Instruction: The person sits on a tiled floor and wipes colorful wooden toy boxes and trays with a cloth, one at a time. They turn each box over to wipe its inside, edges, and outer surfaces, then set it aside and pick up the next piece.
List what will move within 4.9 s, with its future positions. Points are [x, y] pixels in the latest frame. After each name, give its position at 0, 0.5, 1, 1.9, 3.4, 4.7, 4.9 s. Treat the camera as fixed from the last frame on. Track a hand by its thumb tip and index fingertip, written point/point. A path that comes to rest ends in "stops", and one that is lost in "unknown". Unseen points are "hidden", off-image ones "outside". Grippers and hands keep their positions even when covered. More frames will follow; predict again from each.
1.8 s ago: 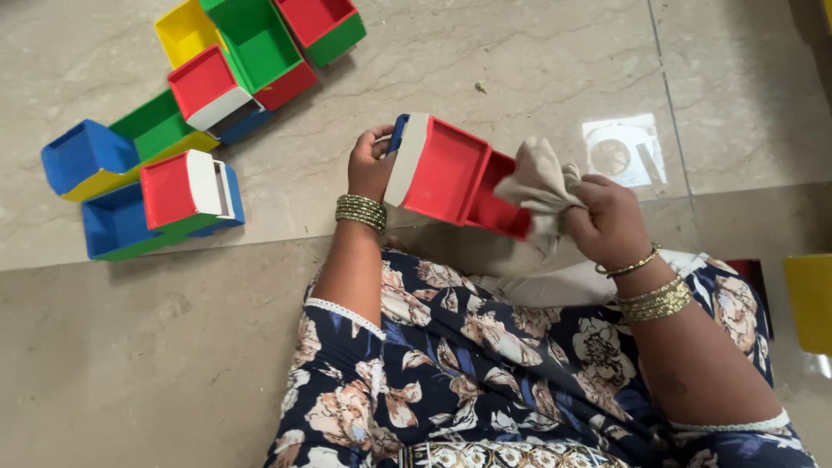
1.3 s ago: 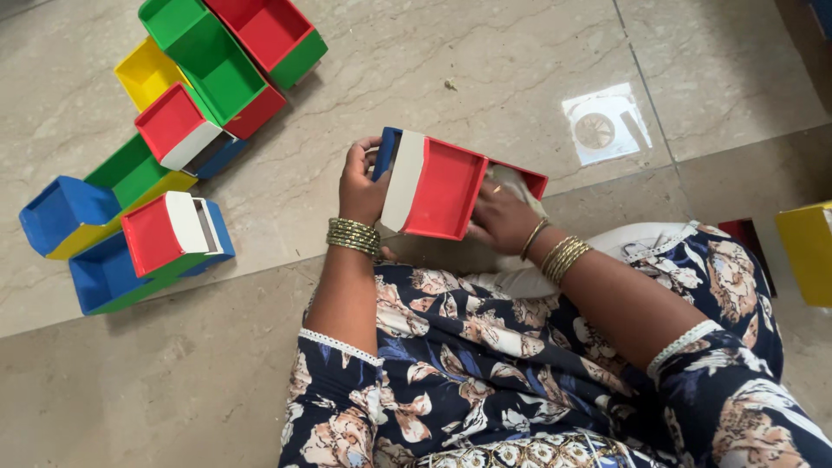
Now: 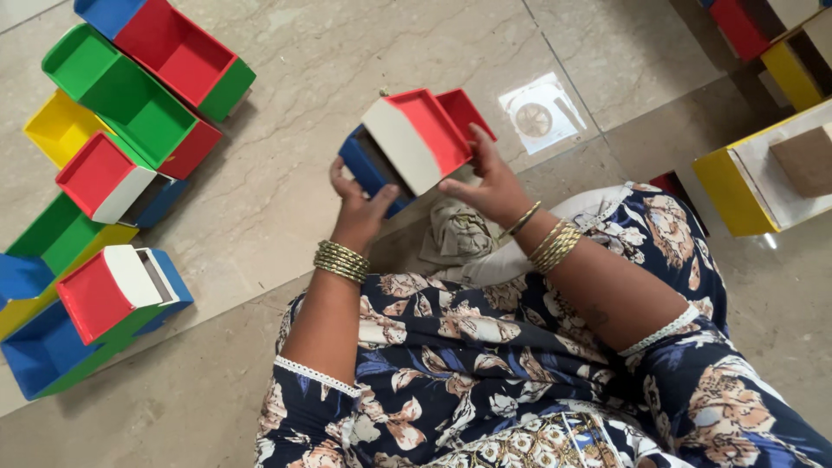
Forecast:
toy truck with red bed and red roof: [416, 143] [520, 108] [699, 90] [724, 102] hidden [678, 121] [678, 121]
beige cloth: [459, 234] [459, 234] [459, 234] [459, 234] [441, 241] [478, 154] [431, 188]
green toy truck with blue bed and red roof: [94, 319] [94, 319] [94, 319] [94, 319] [81, 324] [427, 223] [406, 221]
left hand: [394, 189]/[342, 158] [423, 215]/[409, 179] [415, 214]/[401, 182] [403, 218]/[388, 188] [175, 288]/[83, 305] [374, 230]/[363, 195] [356, 206]/[349, 184]
right hand: [444, 187]/[470, 124] [510, 154]/[539, 109] [622, 133]/[673, 101] [604, 137]/[621, 112] [469, 252]/[443, 220] [481, 166]/[469, 149] [445, 194]/[431, 173]

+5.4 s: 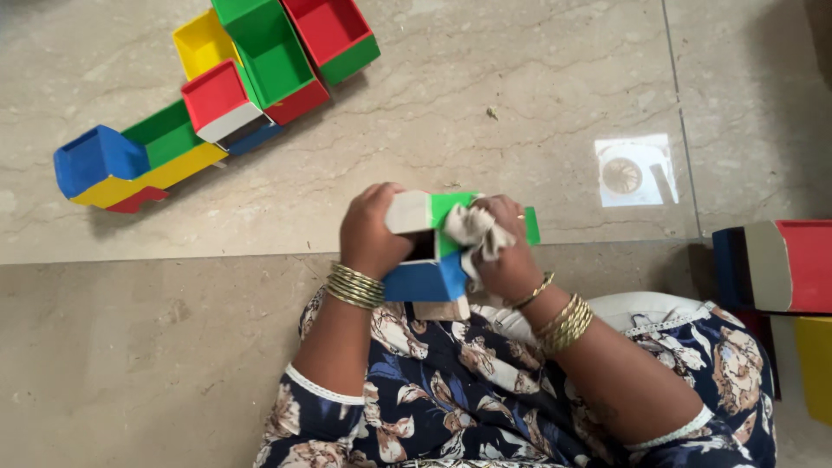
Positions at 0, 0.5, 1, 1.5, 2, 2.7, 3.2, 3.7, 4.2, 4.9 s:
beige cloth: [474, 234] [551, 192] [500, 208] [463, 236] [562, 191] [436, 252] [561, 176] [487, 189] [503, 244] [528, 204]
green toy truck with blue bed and red roof: [445, 244] [439, 231] [432, 236] [440, 234] [450, 225] [437, 248] [451, 208] [446, 217] [449, 203] [452, 205]
left hand: [418, 220]/[404, 192] [393, 216]/[380, 188] [414, 218]/[397, 186] [410, 218]/[396, 187] [402, 207]/[388, 187] [428, 228]/[408, 201] [398, 187]/[387, 189] [390, 183]/[383, 186] [384, 177]/[379, 183] [395, 183]/[395, 177]
right hand: [471, 242]/[470, 213] [552, 201]/[560, 180] [499, 239]/[498, 196] [470, 228]/[459, 204] [560, 197]/[573, 176] [452, 223]/[449, 206] [578, 165]/[585, 157] [480, 224]/[484, 192] [524, 230]/[520, 225] [484, 236]/[496, 199]

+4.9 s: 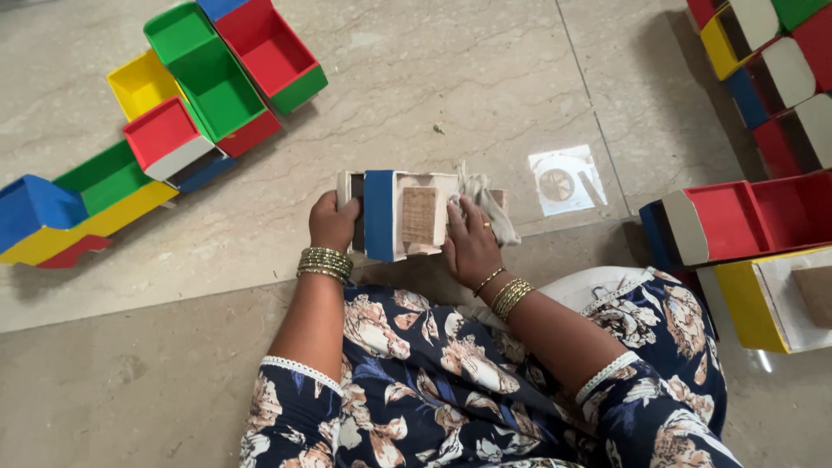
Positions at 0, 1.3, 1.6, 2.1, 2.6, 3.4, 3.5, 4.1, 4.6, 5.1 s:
beige cloth: [484, 204] [514, 191] [500, 241] [496, 233] [429, 221] [445, 229] [437, 223] [498, 255] [483, 219] [540, 204]
green toy truck with blue bed and red roof: [416, 212] [426, 210] [419, 209] [425, 209] [417, 215] [425, 228] [423, 221] [436, 236] [427, 240] [441, 215]
left hand: [356, 201]/[355, 196] [360, 206]/[362, 206] [354, 204]/[360, 206] [368, 194]/[369, 201] [379, 193]/[380, 203] [391, 206]/[385, 202] [388, 202]/[383, 202] [395, 208]/[389, 201] [390, 211]/[386, 204] [391, 204]/[380, 203]
right hand: [448, 240]/[454, 204] [514, 215]/[519, 200] [494, 246]/[492, 233] [502, 237]/[498, 202] [449, 250]/[437, 205] [453, 244]/[455, 213] [447, 235]/[448, 208] [538, 257]/[518, 261] [480, 230]/[469, 207] [549, 203]/[555, 192]

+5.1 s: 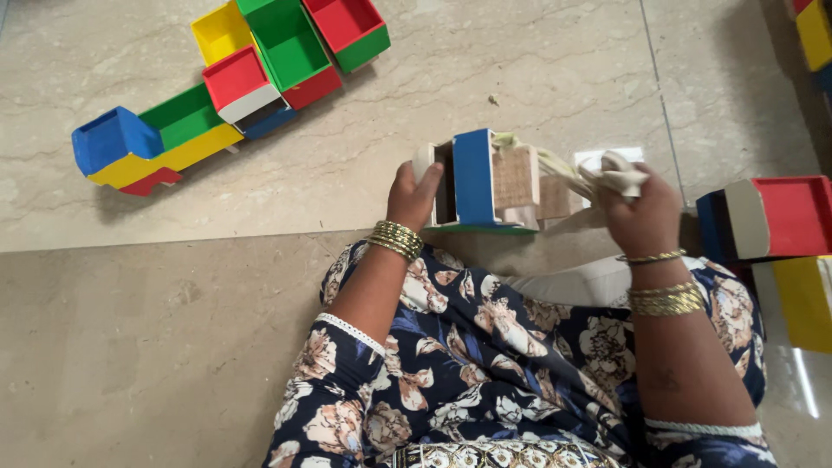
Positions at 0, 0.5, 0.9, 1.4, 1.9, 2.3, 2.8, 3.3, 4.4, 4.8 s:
beige cloth: [591, 179] [539, 210] [605, 191] [639, 162] [511, 162] [578, 175] [525, 144] [552, 156] [520, 181] [545, 200]
green toy truck with blue bed and red roof: [487, 182] [491, 176] [541, 181] [530, 186] [491, 165] [501, 165] [497, 171] [506, 182] [495, 175] [502, 186]
left hand: [441, 165]/[428, 165] [453, 175]/[418, 164] [543, 243]/[483, 171] [541, 257]/[513, 215] [501, 213]/[465, 185] [509, 204]/[471, 180] [515, 202]/[493, 172] [518, 237]/[500, 202] [466, 152]/[464, 154] [485, 172]/[479, 163]
right hand: [602, 178]/[609, 169] [516, 218]/[537, 191] [576, 190]/[594, 185] [631, 188]/[660, 154] [501, 155]/[508, 152] [570, 175]/[580, 173] [509, 159]/[511, 137] [542, 158]/[543, 146] [511, 212]/[502, 196] [537, 208]/[544, 211]

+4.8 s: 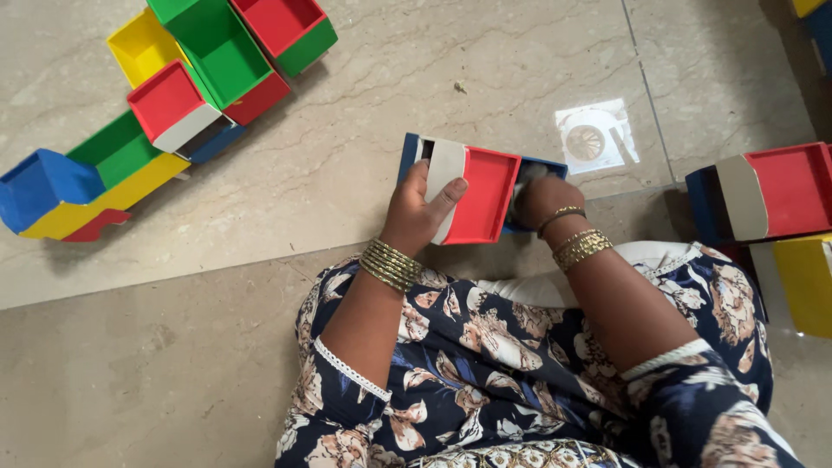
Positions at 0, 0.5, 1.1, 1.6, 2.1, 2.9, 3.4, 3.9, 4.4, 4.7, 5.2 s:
beige cloth: [526, 189] [524, 192] [522, 196] [550, 182] [472, 194] [462, 245] [465, 222] [520, 155] [499, 160] [512, 151] [534, 163]
green toy truck with blue bed and red roof: [478, 191] [472, 183] [475, 186] [462, 182] [476, 178] [484, 187] [487, 171] [455, 160] stops
left hand: [457, 180]/[450, 168] [454, 181]/[437, 159] [462, 184]/[449, 168] [450, 174]/[441, 158] [434, 168]/[440, 161] [431, 168]/[442, 162] [425, 170]/[446, 164] [388, 161]/[400, 154] [390, 158]/[408, 155] [401, 161]/[415, 157] [423, 167]/[433, 158]
right hand: [520, 199]/[527, 200] [489, 203]/[482, 178] [519, 205]/[531, 209] [538, 182]/[530, 166] [501, 233]/[496, 211] [487, 254]/[477, 227] [466, 245]/[465, 223] [526, 170]/[529, 146] [512, 176]/[507, 166] [524, 173]/[521, 159] [531, 171]/[534, 152]

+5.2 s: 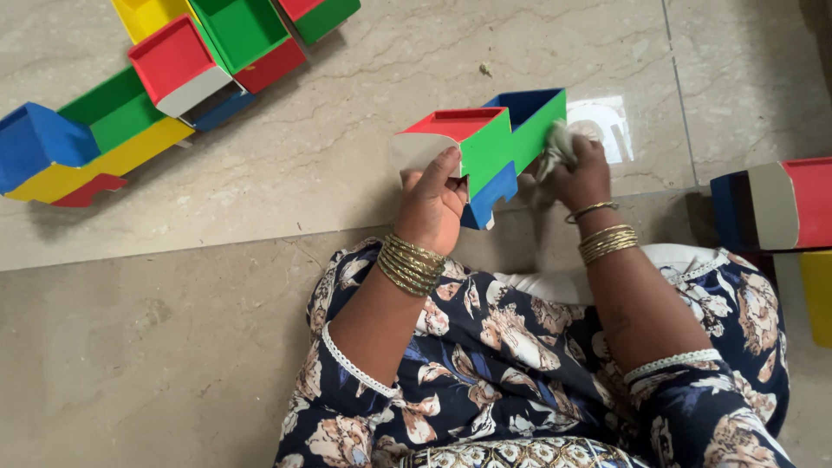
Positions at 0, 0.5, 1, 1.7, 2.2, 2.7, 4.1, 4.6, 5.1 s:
beige cloth: [556, 156] [492, 170] [530, 162] [569, 132] [458, 214] [533, 163] [572, 195] [657, 146] [545, 171]
green toy truck with blue bed and red roof: [487, 149] [501, 138] [488, 145] [488, 143] [499, 136] [500, 146] [495, 174] [506, 171] [504, 198]
left hand: [454, 152]/[463, 144] [451, 159]/[455, 141] [423, 147]/[432, 138] [417, 150]/[426, 147] [424, 152]/[439, 144] [439, 152]/[422, 149] [430, 143]/[417, 139] [449, 151]/[420, 112] [450, 163]/[443, 135]
right hand: [552, 164]/[558, 144] [504, 207]/[502, 187] [523, 176]/[527, 158] [560, 140]/[570, 123] [476, 233]/[471, 226] [531, 186]/[534, 154] [581, 177]/[569, 158] [654, 145]/[653, 125] [560, 202]/[551, 190]

